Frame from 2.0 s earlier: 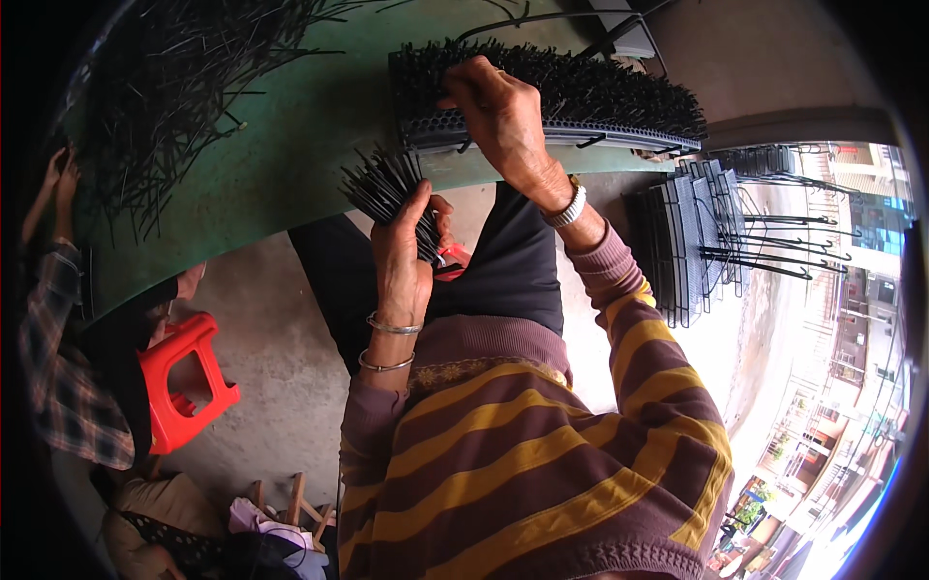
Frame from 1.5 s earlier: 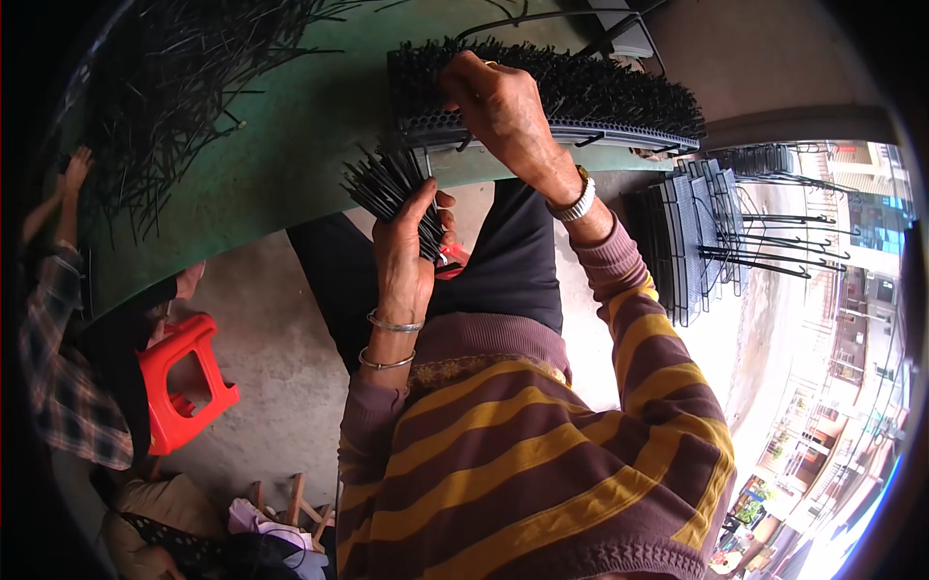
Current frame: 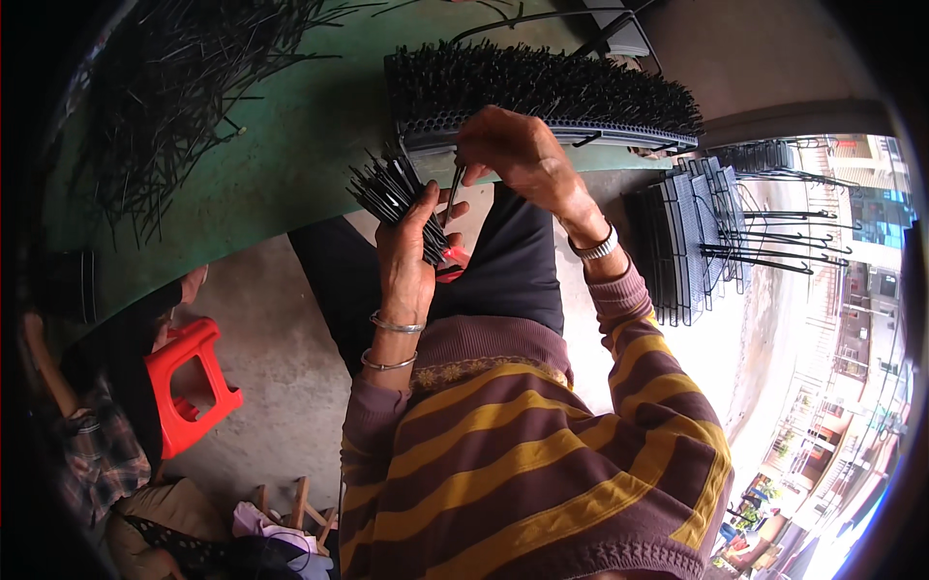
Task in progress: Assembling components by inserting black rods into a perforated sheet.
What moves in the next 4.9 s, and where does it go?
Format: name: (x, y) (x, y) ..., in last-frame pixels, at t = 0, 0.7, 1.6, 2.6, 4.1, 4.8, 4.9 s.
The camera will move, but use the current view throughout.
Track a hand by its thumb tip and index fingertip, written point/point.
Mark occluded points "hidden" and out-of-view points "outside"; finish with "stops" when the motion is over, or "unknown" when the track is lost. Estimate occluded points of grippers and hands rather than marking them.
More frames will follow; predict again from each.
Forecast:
left hand: (434, 183)/(438, 186) (433, 184)/(440, 200) (434, 185)/(441, 202) (451, 190)/(458, 204) (436, 183)/(444, 197) (443, 192)/(450, 208) (442, 194)/(450, 208)
right hand: (468, 148)/(465, 149) (483, 88)/(480, 81) (461, 97)/(455, 89) (463, 149)/(461, 154) (504, 84)/(497, 79) (493, 81)/(487, 74) (488, 85)/(482, 77)

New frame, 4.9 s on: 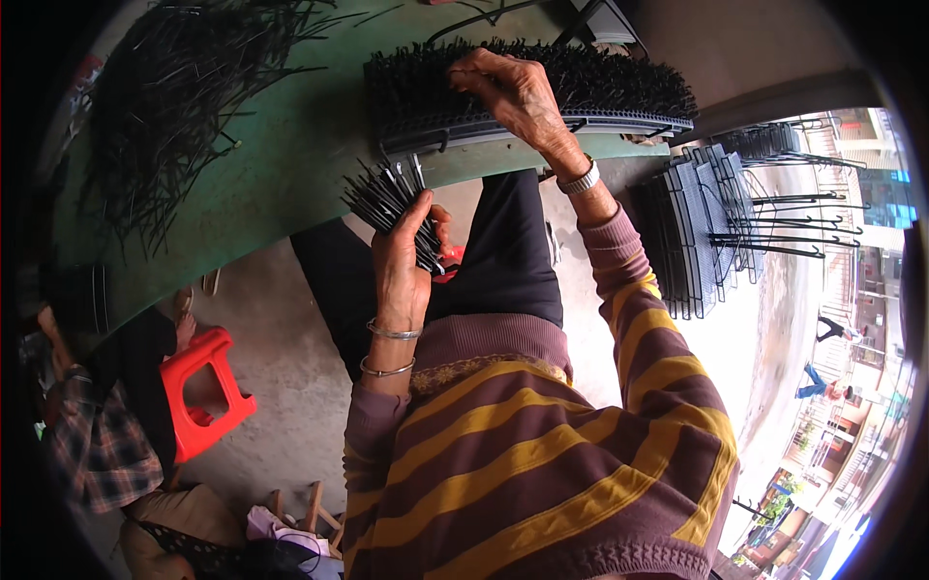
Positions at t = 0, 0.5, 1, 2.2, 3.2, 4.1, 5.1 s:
bundle of black rods: (395, 206) (393, 211) (393, 211) (372, 207) (371, 207) (380, 207) (385, 208)
left hand: (423, 192)/(433, 205) (426, 194)/(434, 206) (428, 195)/(439, 211) (401, 193)/(411, 206) (400, 188)/(406, 191) (415, 188)/(419, 193) (417, 189)/(424, 194)
right hand: (461, 81)/(455, 74) (451, 84)/(450, 77) (433, 143)/(430, 122) (417, 92)/(414, 86) (428, 130)/(426, 125) (410, 105)/(404, 100) (424, 159)/(421, 158)

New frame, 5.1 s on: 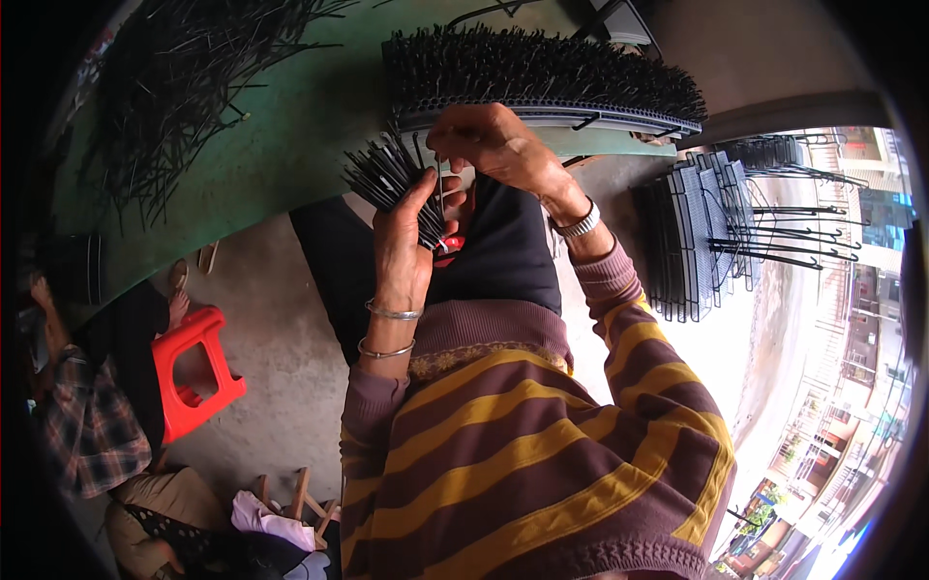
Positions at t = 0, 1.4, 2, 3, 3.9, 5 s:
bundle of black rods: (396, 186) (393, 180) (405, 179) (409, 175) stops
left hand: (430, 168)/(437, 174) (428, 163)/(433, 175) (439, 171)/(441, 178) (441, 161)/(449, 172) (444, 168)/(449, 178) (444, 158)/(458, 176)
right hand: (440, 138)/(436, 138) (456, 120)/(450, 121) (456, 77)/(446, 68) (495, 69)/(496, 64) (452, 80)/(451, 73) (467, 76)/(463, 68)

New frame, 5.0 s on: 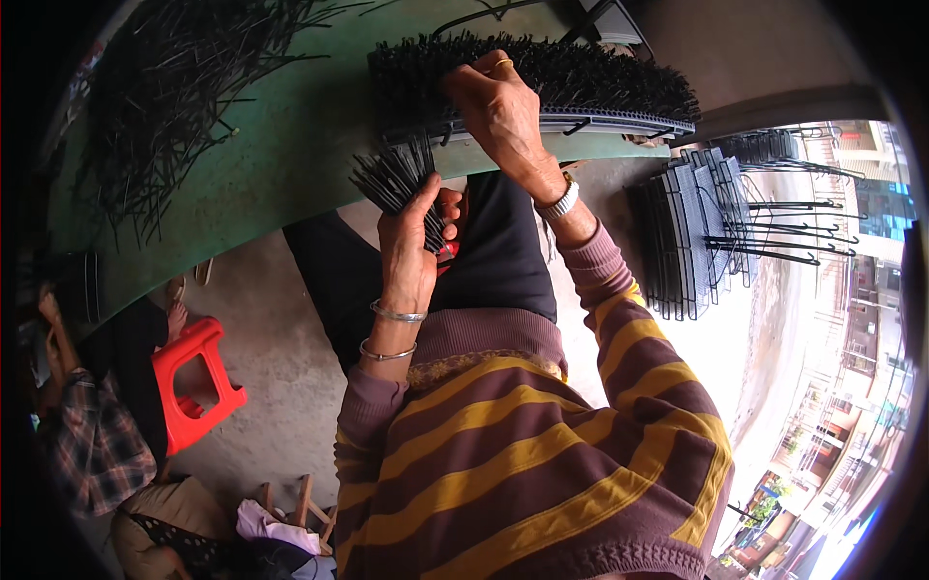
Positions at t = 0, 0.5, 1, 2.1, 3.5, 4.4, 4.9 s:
bundle of black rods: (402, 186) (408, 188) (403, 191) (402, 192) (472, 211) (346, 120) (344, 156)
rod-filled perforated rack with hook: (531, 90) (531, 90) (531, 90) (531, 90) (531, 90) (531, 90) (532, 119)
left hand: (433, 172)/(448, 188) (444, 179)/(451, 183) (437, 179)/(443, 186) (435, 177)/(441, 192) (500, 197)/(507, 207) (369, 95)/(378, 115) (353, 119)/(353, 142)
right hand: (455, 86)/(450, 79) (455, 115)/(458, 108) (504, 78)/(505, 72) (500, 89)/(505, 83) (463, 149)/(444, 164) (636, 38)/(593, 34) (628, 23)/(614, 24)

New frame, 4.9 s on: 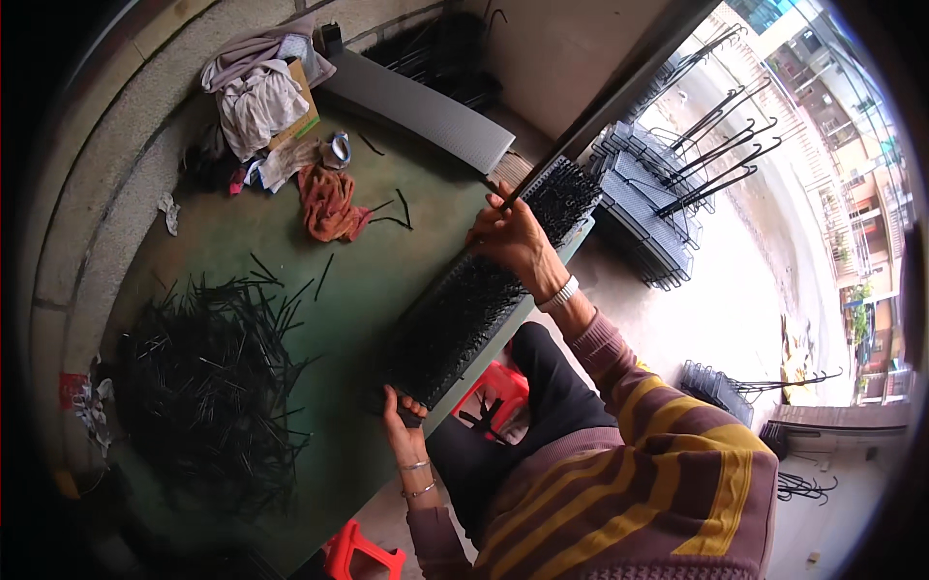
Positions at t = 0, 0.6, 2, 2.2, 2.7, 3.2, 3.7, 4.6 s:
bundle of black rods: (399, 412) (454, 411) (525, 151) (522, 120) (491, 56) (486, 5) (519, 28) (560, 70)
rod-filled perforated rack with hook: (486, 290) (567, 295) (661, 235) (649, 208) (614, 152) (559, 91) (520, 74) (459, 82)
left hand: (383, 385)/(395, 398) (461, 385)/(470, 408) (531, 142)/(537, 157) (525, 108)/(532, 121) (494, 45)/(497, 52) outside/(490, 1) (527, 21)/(531, 26) (568, 59)/(570, 66)
right hand: (506, 183)/(499, 199) (638, 212)/(640, 222) (681, 232)/(681, 241) (670, 208)/(671, 217) (628, 145)/(630, 152) (575, 82)/(575, 87) (527, 68)/(534, 72) (486, 85)/(495, 88)

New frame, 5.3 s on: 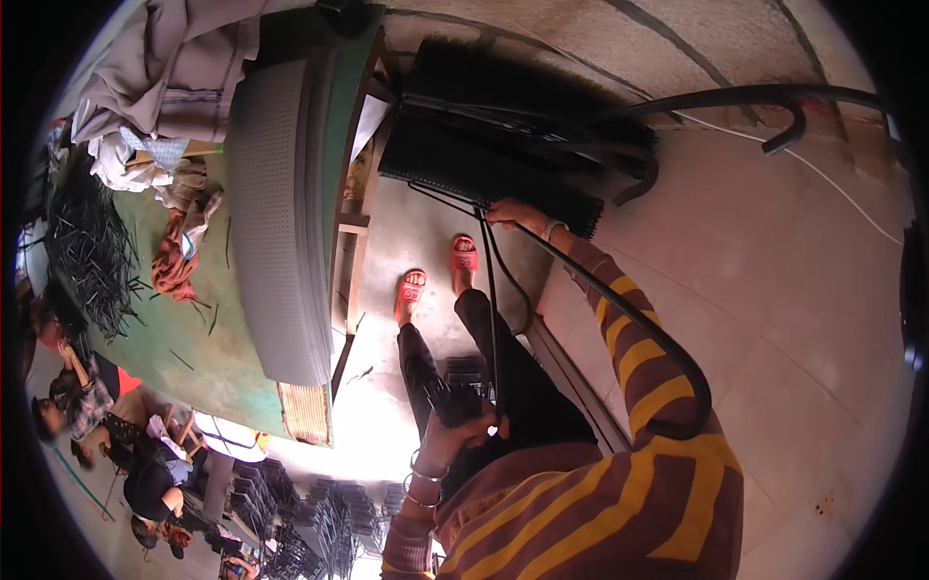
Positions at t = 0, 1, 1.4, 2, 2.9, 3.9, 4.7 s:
bundle of black rods: (456, 406) (392, 375) (325, 390) (309, 434) (282, 491) (271, 481) (228, 460)
rod-filled perforated rack with hook: (462, 177) (481, 190) (481, 190) hidden hidden hidden hidden
empty perforated rack with hook: (466, 403) (466, 403) (466, 403) (466, 403) (452, 381) (473, 421) (353, 363)
left hand: (486, 417)/(486, 417) (421, 377)/(433, 378) (337, 388)/(341, 394) (317, 423)/(315, 434) (286, 482)/(288, 494) (276, 475)/(276, 480) (227, 451)/(231, 461)
right hand: (481, 214)/(486, 222) (503, 335)/(498, 334) (466, 419)/(463, 417) (452, 472)/(448, 470) (480, 449)/(476, 445) (464, 506)/(462, 498) (302, 482)/(310, 472)

